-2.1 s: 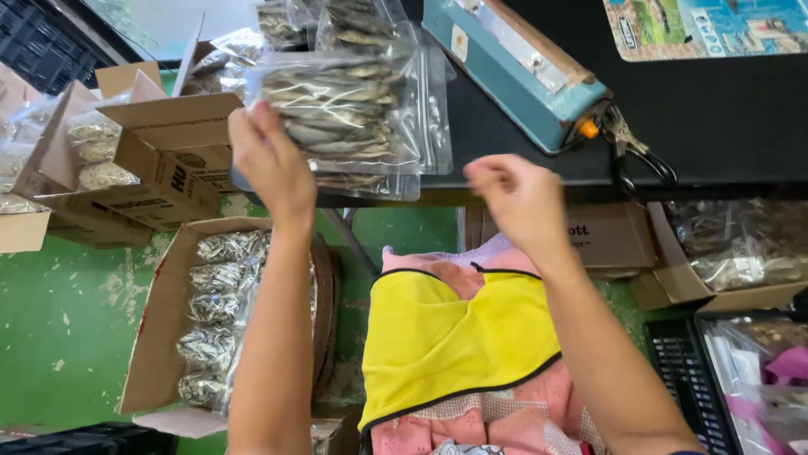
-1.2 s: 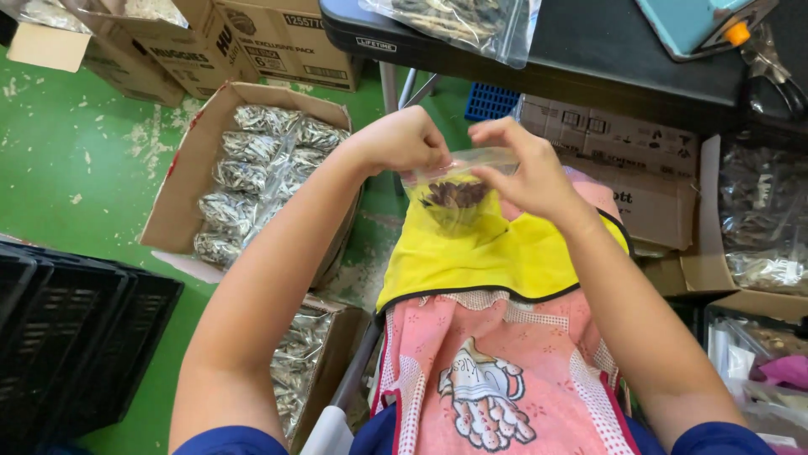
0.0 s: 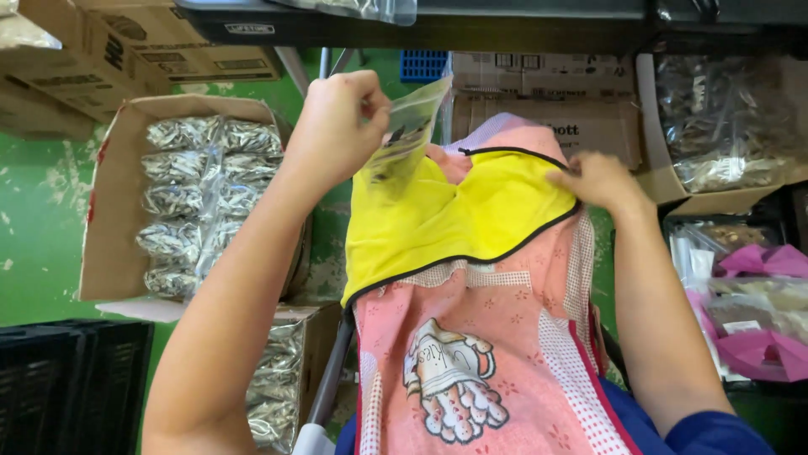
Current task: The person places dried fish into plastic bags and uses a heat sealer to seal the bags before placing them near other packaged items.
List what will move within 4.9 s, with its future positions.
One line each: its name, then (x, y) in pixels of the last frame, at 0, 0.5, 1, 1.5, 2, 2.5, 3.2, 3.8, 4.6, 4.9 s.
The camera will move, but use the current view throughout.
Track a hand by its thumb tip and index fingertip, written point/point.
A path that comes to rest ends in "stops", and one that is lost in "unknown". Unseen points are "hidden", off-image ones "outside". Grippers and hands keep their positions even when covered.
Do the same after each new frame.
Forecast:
clear bag of dried fish: (401, 142) (405, 151) (356, 113) (364, 177) (378, 177) (378, 188) (367, 170) (363, 167) (361, 178) (359, 169)
yellow and grey cloth: (461, 215) (482, 176) (397, 216) (393, 220) (398, 222) (396, 217) (395, 216) (389, 230) (387, 209) (388, 213)
left hand: (372, 113)/(374, 125) (380, 108)/(374, 126) (358, 106)/(360, 110) (380, 149)/(372, 126) (385, 147)/(375, 120) (386, 131)/(384, 122) (371, 115)/(374, 112) (363, 76)/(362, 74) (365, 128)/(372, 116) (370, 128)/(365, 116)
right hand: (547, 174)/(570, 165) (614, 107)/(596, 72) (376, 158)/(378, 137) (378, 135)/(365, 104) (412, 119)/(396, 99) (376, 126)/(389, 89) (379, 125)/(357, 93) (381, 180)/(371, 161) (369, 122)/(390, 73) (383, 126)/(360, 84)

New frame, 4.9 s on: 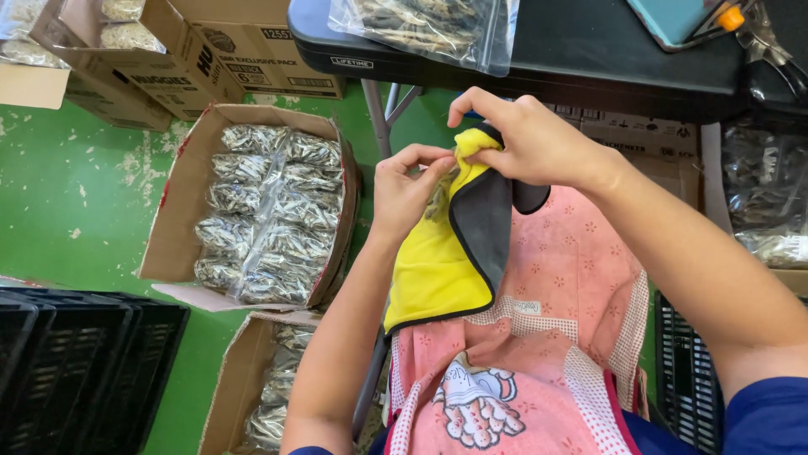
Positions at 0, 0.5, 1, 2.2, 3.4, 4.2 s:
clear bag of dried fish: (438, 196) (432, 196) (450, 201) (455, 234) (438, 239) (441, 239)
yellow and grey cloth: (454, 240) (451, 244) (464, 255) (511, 219) stops
left hand: (453, 159)/(450, 149) (438, 158)/(433, 150) (431, 164)/(427, 157) (452, 282)/(474, 232) (450, 292)/(466, 236) (456, 293)/(469, 234)
right hand: (470, 160)/(458, 121) (464, 173)/(443, 130) (519, 192)/(495, 167) (498, 236)/(499, 238) (470, 229)/(468, 225) (448, 213)/(452, 211)

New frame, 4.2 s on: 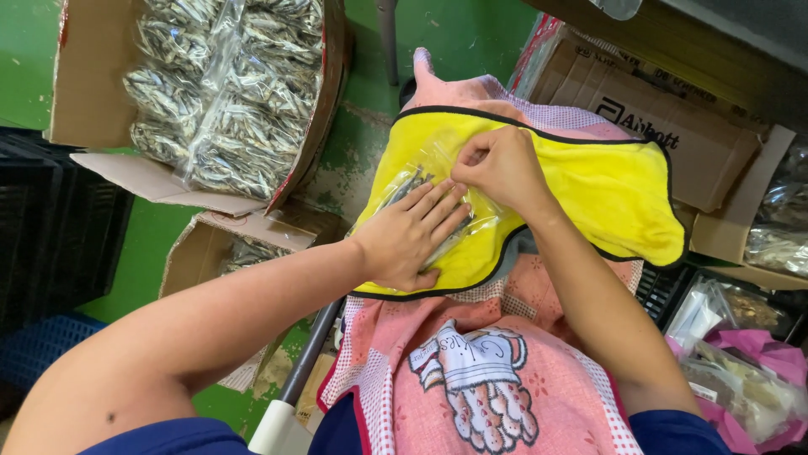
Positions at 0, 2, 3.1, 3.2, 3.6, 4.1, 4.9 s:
left hand: (433, 271)/(469, 205) outside outside outside outside outside outside

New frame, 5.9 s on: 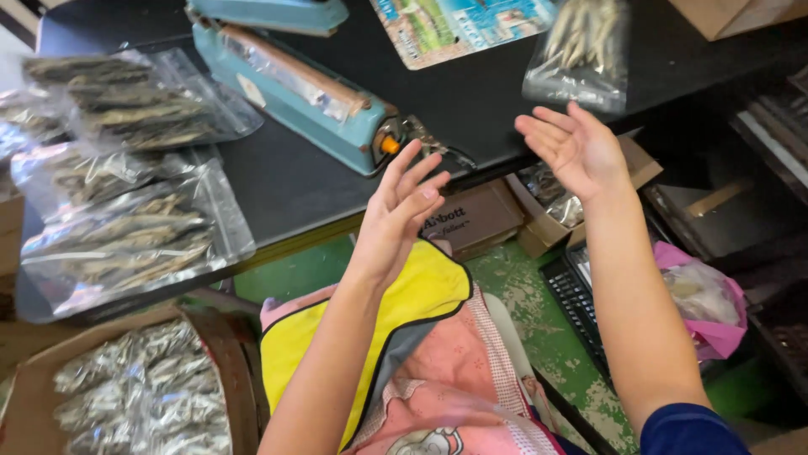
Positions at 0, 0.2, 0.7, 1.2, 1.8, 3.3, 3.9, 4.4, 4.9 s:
clear bag of dried fish: (583, 40) (563, 42) hidden hidden hidden hidden hidden hidden hidden
clear bag of dried fish: (133, 243) (133, 243) (225, 275) (297, 393) (296, 398) (256, 326) (278, 355) (283, 366) (288, 361)
yellow and grey cloth: (372, 322) (372, 322) (372, 322) (372, 322) (372, 322) (329, 365) (326, 369) stops
left hand: (434, 193)/(417, 142) (379, 223)/(342, 181) (308, 342)/(287, 311) (248, 387)/(254, 386) (247, 383)/(253, 386) (228, 321)/(236, 325) (250, 339)/(241, 328) (268, 342)/(263, 332) (274, 340)/(267, 326)
right hand: (567, 105)/(534, 111) (433, 179)/(407, 179) (285, 291)/(273, 270) (273, 387)/(254, 378) (252, 405)/(267, 382) (265, 356)/(260, 341) (262, 345)/(229, 323) (265, 356)/(224, 332) (266, 341)/(232, 313)

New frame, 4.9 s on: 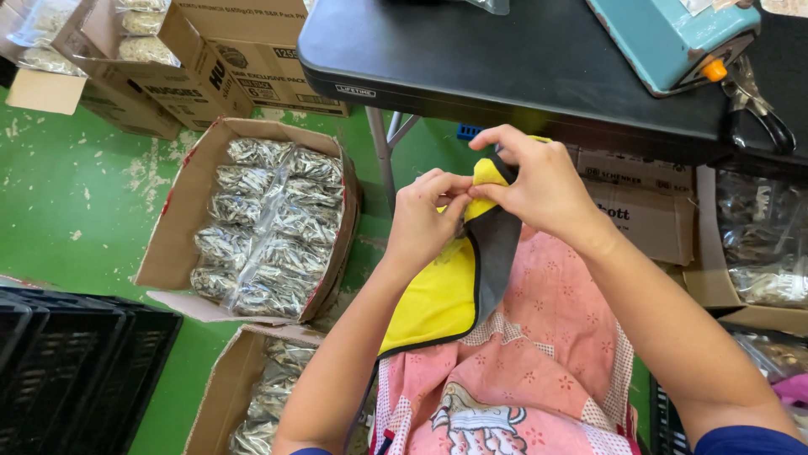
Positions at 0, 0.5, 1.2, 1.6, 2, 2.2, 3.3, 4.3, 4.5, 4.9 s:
clear bag of dried fish: (454, 227) (460, 219) (461, 209) (445, 235) (438, 223) (454, 227) (440, 231) (461, 217) (469, 198) (440, 258)
yellow and grey cloth: (454, 265) (456, 265) (455, 262) (451, 270) (456, 268) (450, 275) (446, 269) (499, 243) (496, 265) (501, 238)
left hand: (469, 199)/(476, 182) (467, 192)/(472, 178) (462, 193)/(469, 181) (466, 189)/(467, 178) (430, 158)/(429, 150) (481, 162)/(480, 154) (463, 205)/(459, 194) (433, 192)/(434, 189) (455, 210)/(455, 209) (489, 293)/(488, 272)
right hand: (473, 193)/(472, 147) (480, 204)/(464, 152) (479, 188)/(485, 144) (471, 203)/(451, 156) (492, 224)/(471, 183) (459, 262)/(450, 234) (470, 205)/(467, 167) (618, 230)/(610, 166) (582, 219)/(572, 195) (488, 251)/(480, 232)

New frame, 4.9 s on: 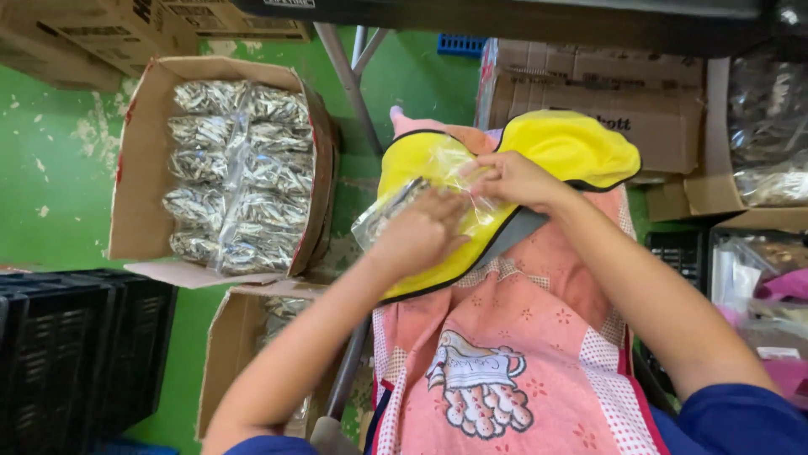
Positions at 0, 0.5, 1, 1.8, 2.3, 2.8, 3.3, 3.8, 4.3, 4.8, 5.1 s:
clear bag of dried fish: (417, 205) (411, 211) (411, 217) (408, 212) (406, 208) (402, 213) (421, 217) outside outside outside outside
left hand: (471, 239)/(469, 215) (438, 254)/(452, 219) (423, 282)/(448, 214) (429, 282)/(450, 212) (432, 280)/(451, 209) (435, 277)/(447, 208) (442, 241)/(436, 200) outside outside outside outside
right hand: (469, 191)/(459, 169) (470, 215)/(465, 202) (471, 218)/(466, 213) (448, 199)/(447, 194) (429, 186)/(434, 183) (398, 172)/(405, 170) (435, 189)/(438, 184) outside unknown

